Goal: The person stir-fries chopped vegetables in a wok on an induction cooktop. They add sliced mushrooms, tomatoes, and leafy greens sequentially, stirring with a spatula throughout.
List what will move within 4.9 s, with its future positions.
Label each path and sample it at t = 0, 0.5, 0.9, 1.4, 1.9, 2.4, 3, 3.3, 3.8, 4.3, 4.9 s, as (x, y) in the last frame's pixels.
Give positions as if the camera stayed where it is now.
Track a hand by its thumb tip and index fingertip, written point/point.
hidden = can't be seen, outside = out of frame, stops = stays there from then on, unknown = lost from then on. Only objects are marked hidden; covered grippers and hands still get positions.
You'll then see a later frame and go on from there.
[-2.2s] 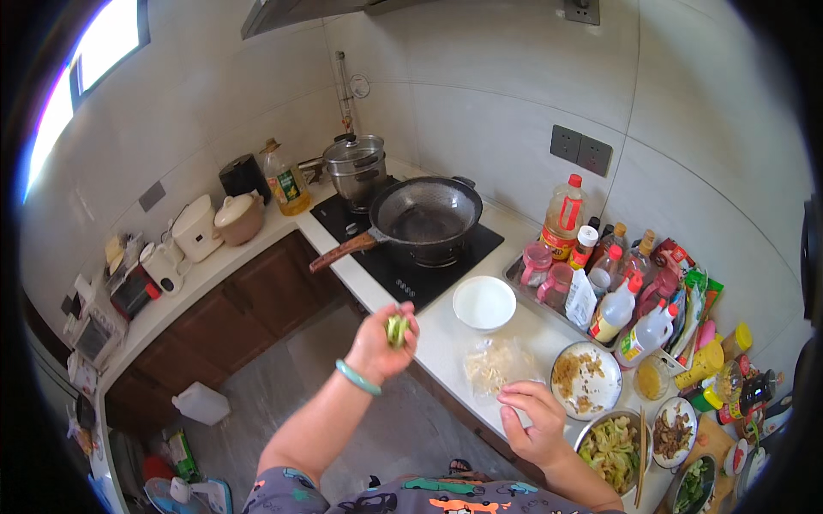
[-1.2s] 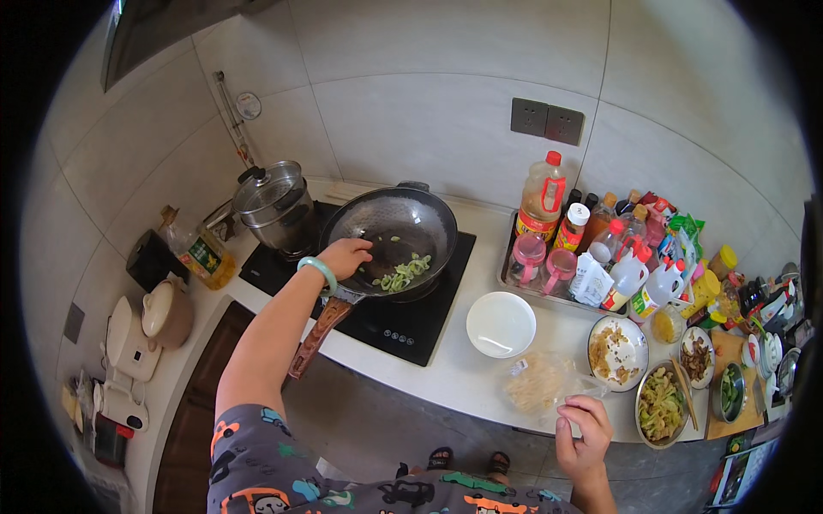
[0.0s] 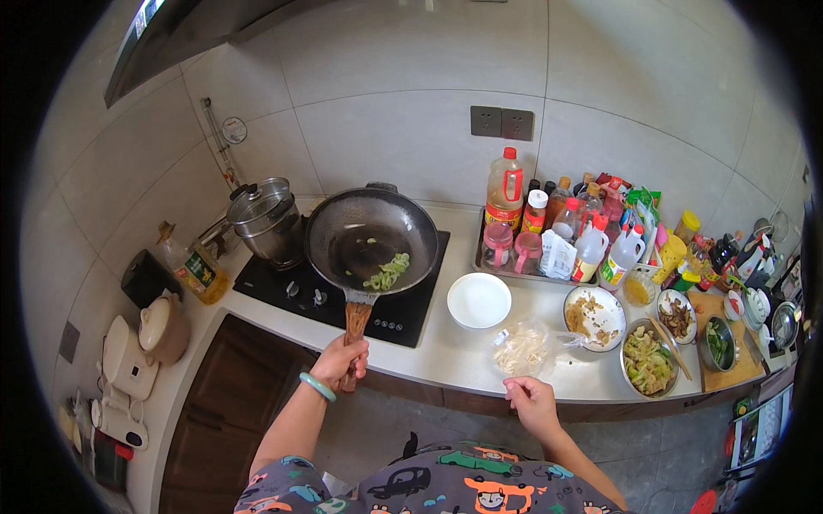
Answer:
black wok with wooden handle: (372, 240) (369, 221) (367, 236) (371, 233) (368, 236) (360, 247) (371, 243) stops
left hand: (368, 340)/(363, 345) (385, 305)/(381, 313) (375, 312)/(372, 320) (377, 294)/(376, 305) (379, 301)/(378, 313) (372, 321)/(369, 328) (361, 326)/(363, 328) (342, 321)/(350, 323) (493, 264)/(481, 266) (486, 255)/(486, 256) (478, 280)/(487, 290)
right hand: (508, 384)/(503, 384) (528, 369)/(514, 384) (541, 376)/(526, 387) (558, 371)/(543, 381) (581, 373)/(568, 385) (568, 375)/(555, 388) (518, 373)/(506, 385) (509, 365)/(495, 379) (582, 337)/(569, 347) (599, 330)/(589, 338) (529, 263)/(529, 249)

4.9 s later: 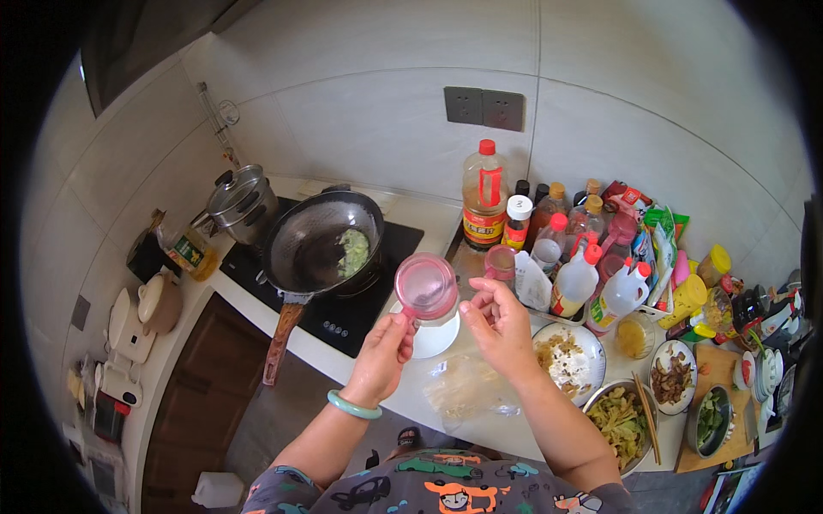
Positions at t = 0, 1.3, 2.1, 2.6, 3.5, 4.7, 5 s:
salt jar with pink flip lid: (426, 288) (375, 329) (376, 328) (380, 338) (383, 356) (389, 353) (378, 348)
small black seasoning spoon: hidden (379, 335) (377, 335) (384, 345) (385, 358) (398, 358) (392, 352)
left hand: (399, 314)/(409, 326) (362, 374)/(363, 370) (364, 373)/(361, 369) (365, 382)/(366, 378) (369, 396)/(371, 394) (371, 391)/(373, 387) (363, 383)/(364, 382)
right hand: (461, 307)/(469, 285) (412, 347)/(403, 338) (403, 353)/(396, 343) (403, 349)/(402, 341) (413, 381)/(397, 370) (422, 359)/(421, 354) (427, 352)/(427, 347)

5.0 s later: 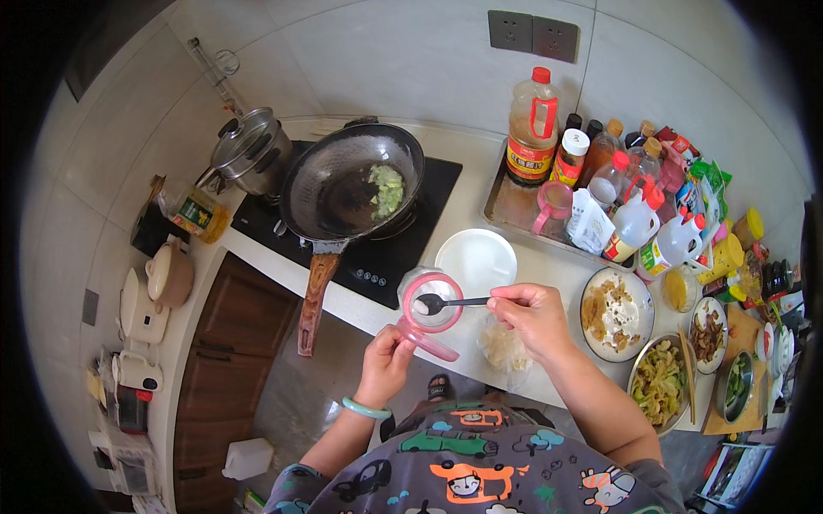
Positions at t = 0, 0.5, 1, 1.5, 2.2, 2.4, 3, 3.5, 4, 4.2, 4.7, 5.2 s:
salt jar with pink flip lid: (430, 299) (403, 299) (385, 313) (386, 303) (399, 282) (403, 278) (403, 281) (404, 284) (404, 284) (403, 285) (397, 282) (386, 293)
small black seasoning spoon: (447, 303) (428, 218) (406, 155) (402, 159) (397, 280) (412, 273) (416, 280) (419, 287) (423, 285) (422, 286) (431, 240) (403, 155)
left hand: (413, 340)/(412, 339) (393, 337)/(398, 338) (379, 356)/(381, 360) (377, 348)/(379, 353) (395, 330)/(398, 326) (400, 327)/(403, 322) (401, 329)/(400, 325) (401, 332)/(398, 328) (401, 331)/(397, 327) (399, 329)/(396, 326) (393, 323)/(394, 322) (380, 337)/(385, 335)
right hand: (489, 301)/(487, 295) (472, 215)/(473, 208) (426, 148)/(429, 145) (419, 160)/(418, 157) (437, 304)/(428, 297) (441, 300)/(426, 294) (438, 302)/(432, 297) (445, 293)/(441, 289) (452, 286)/(450, 280) (454, 287)/(455, 282) (472, 238)/(473, 233) (426, 150)/(428, 149)

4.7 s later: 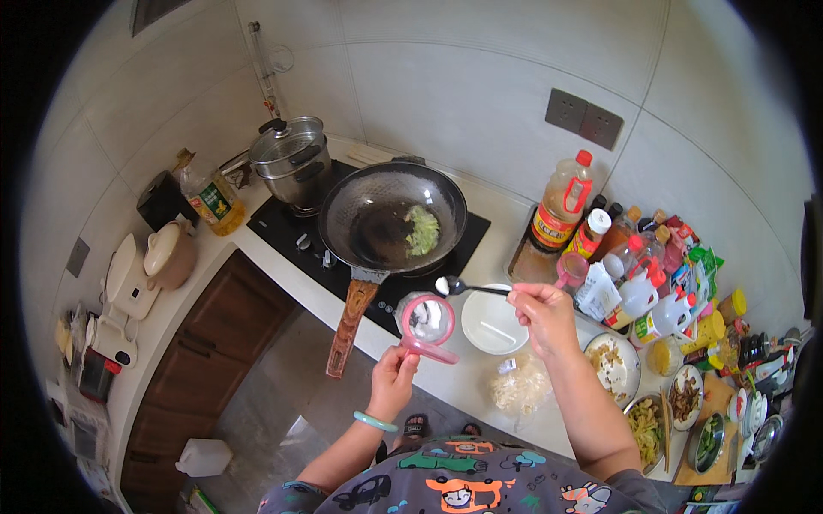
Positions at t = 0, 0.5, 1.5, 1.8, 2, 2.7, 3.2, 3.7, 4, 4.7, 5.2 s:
salt jar with pink flip lid: (426, 320) (418, 330) (416, 314) (445, 295) (488, 269) (515, 232) (504, 231) (560, 276) stops
small black seasoning spoon: (472, 288) (449, 204) (467, 230) (476, 302) (510, 273) hidden hidden hidden hidden hidden hidden
left hand: (415, 357)/(414, 357) (402, 369)/(406, 368) (402, 350)/(406, 356) (430, 330)/(434, 338) (471, 289)/(473, 305) (507, 230)/(506, 239) (498, 231)/(497, 235) (581, 281)/(581, 268) (685, 475)/(695, 466) unknown
right hand: (510, 293)/(510, 288) (473, 204)/(472, 203) (494, 231)/(492, 227) (495, 309)/(497, 297) (521, 320)/(533, 289) (574, 410)/(573, 407) (584, 434)/(584, 430) (650, 487)/(651, 481) outside unknown

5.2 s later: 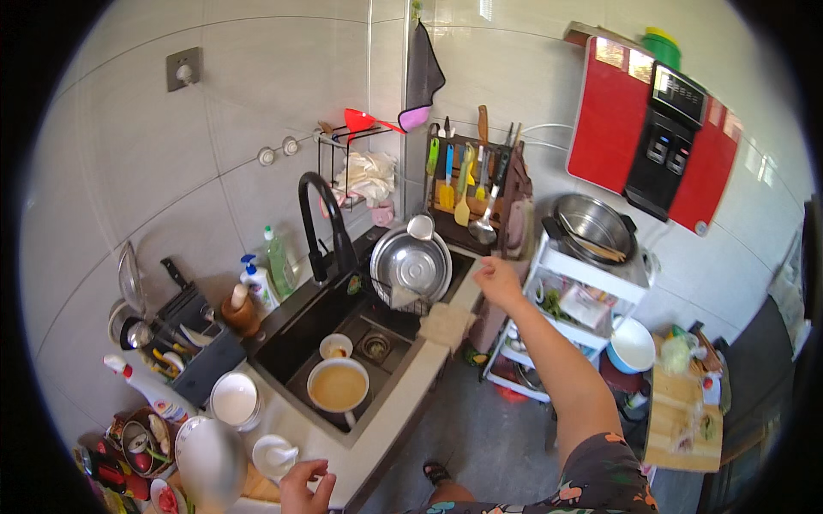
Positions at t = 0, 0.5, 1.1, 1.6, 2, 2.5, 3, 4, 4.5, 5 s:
steel ladle with brown handle: (487, 216) (487, 221) (384, 349) (263, 506) outside outside outside outside outside outside
left hand: (332, 478)/(325, 466) (355, 421)/(346, 413) (382, 418)/(353, 400) outside outside outside outside outside outside outside
right hand: (473, 275)/(481, 263) (492, 191)/(492, 196) (403, 289)/(398, 312) (278, 483)/(279, 478) outside outside outside outside outside outside

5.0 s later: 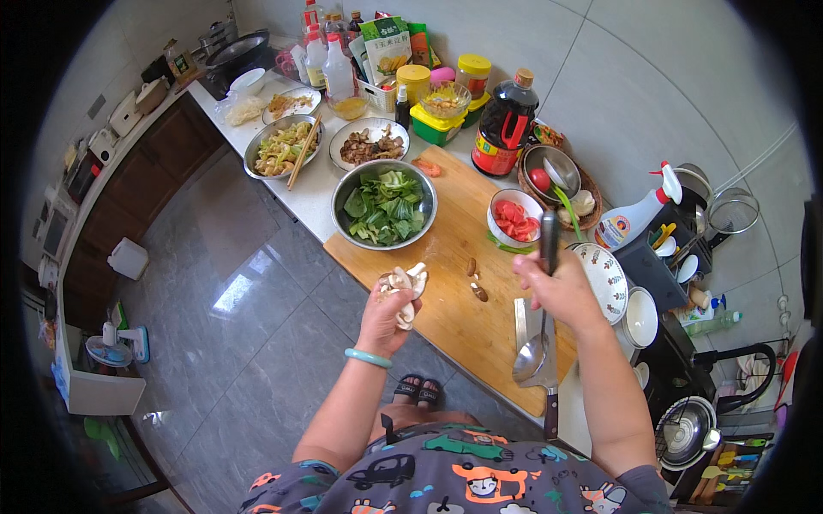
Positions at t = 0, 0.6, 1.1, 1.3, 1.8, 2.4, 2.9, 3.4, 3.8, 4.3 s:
steel ladle with brown handle: (541, 328) (538, 294) (515, 268) (522, 272) (517, 208) (255, 117) (199, 50) (209, 19) (224, 24) (232, 32)
sliced mushrooms: (405, 290) (462, 244) (469, 254) (465, 246) (439, 160) (246, 101) (201, 53) (214, 23) (236, 32) (242, 56)
left hand: (410, 290)/(401, 273) (468, 257)/(465, 241) (475, 265)/(473, 250) (472, 256)/(471, 241) (437, 180)/(431, 158) (249, 118)/(249, 106) (205, 58)/(206, 52) (218, 28)/(219, 24) (235, 35)/(239, 33) (242, 43)/(247, 45)
right hand: (515, 260)/(520, 275) (547, 251)/(552, 283) (529, 234)/(527, 252) (550, 247)/(544, 260) (580, 190)/(571, 203) (301, 69)/(301, 80) (219, 15)/(219, 22) outside/(223, 1) (236, 4)/(236, 10) (233, 35)/(233, 33)

